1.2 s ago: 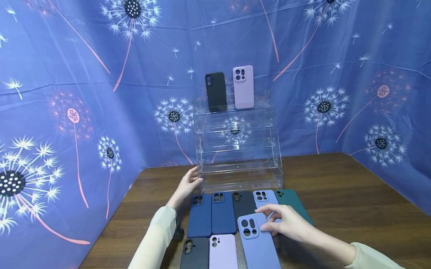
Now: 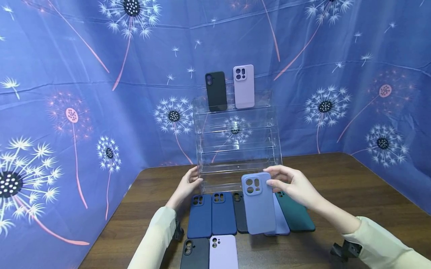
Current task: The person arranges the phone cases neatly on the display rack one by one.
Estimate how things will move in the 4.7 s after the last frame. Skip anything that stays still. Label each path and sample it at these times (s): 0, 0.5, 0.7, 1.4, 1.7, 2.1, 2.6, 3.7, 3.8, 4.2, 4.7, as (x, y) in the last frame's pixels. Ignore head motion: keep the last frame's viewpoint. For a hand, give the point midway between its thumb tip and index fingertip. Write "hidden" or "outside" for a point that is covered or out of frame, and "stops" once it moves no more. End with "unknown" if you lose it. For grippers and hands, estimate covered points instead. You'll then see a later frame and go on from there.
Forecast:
light blue phone case: (259, 203) (262, 170) (263, 157) (262, 118) (260, 103) (256, 99) (252, 100) (247, 106) stops
right hand: (271, 177) (277, 147) (279, 134) (280, 96) (279, 82) (272, 78) (266, 81) (265, 91) (266, 91) (268, 95) (268, 105)

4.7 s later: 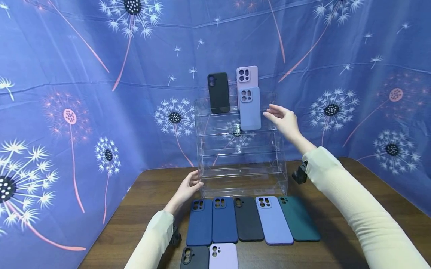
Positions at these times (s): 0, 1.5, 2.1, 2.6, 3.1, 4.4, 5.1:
lilac phone case with small camera cutout: (224, 262) (224, 262) (224, 262) (224, 262) (227, 266) (228, 262) (234, 245)
right hand: (272, 108) (250, 181) (232, 240) (232, 257) (236, 257) (240, 254) (241, 224)

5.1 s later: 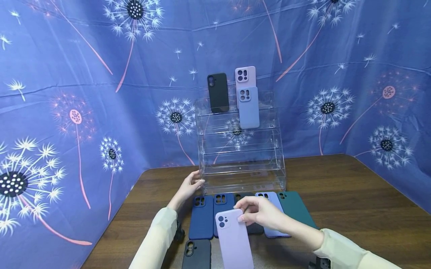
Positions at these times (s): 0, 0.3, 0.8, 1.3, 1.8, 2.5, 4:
lilac phone case with small camera cutout: (234, 240) (234, 225) (240, 189) (241, 160) (239, 138) (233, 116) (224, 113)
right hand: (241, 217) (244, 202) (252, 170) (253, 140) (252, 118) (246, 97) (236, 95)

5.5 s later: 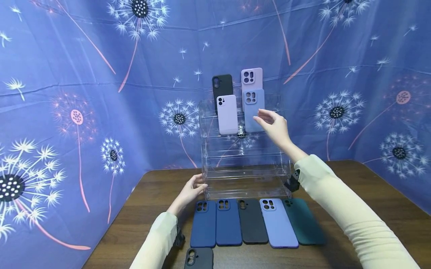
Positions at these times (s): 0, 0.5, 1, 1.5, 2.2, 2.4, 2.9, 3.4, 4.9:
black phone case: (199, 264) (199, 264) (199, 264) (199, 264) (199, 264) (199, 264) (199, 264) (199, 264) outside
left hand: (208, 181) (208, 181) (208, 181) (208, 181) (209, 183) (208, 184) (204, 192) (200, 220) (190, 254)
right hand: (261, 113) (274, 126) (292, 140) (293, 162) (294, 171) stops

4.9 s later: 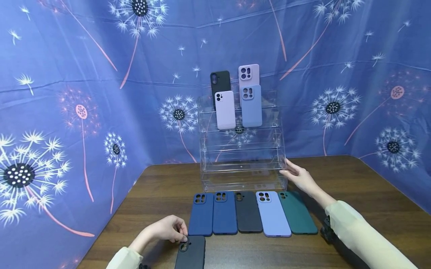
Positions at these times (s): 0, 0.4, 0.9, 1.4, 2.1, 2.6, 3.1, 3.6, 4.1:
black phone case: (190, 258) (185, 258) (183, 250) (185, 242) (201, 204) (211, 174) (218, 154) (220, 136) (222, 125)
left hand: (188, 241) (186, 241) (184, 231) (187, 219) (192, 181) (204, 155) (211, 135) (212, 118) (215, 111)

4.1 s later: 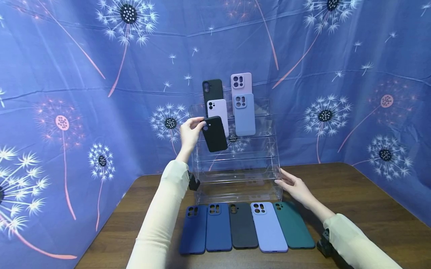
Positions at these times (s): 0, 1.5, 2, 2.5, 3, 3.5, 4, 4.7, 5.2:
left hand: (207, 120) (203, 136) (193, 151) (189, 171) (186, 187) (190, 201) (193, 209) (193, 213) (191, 208)

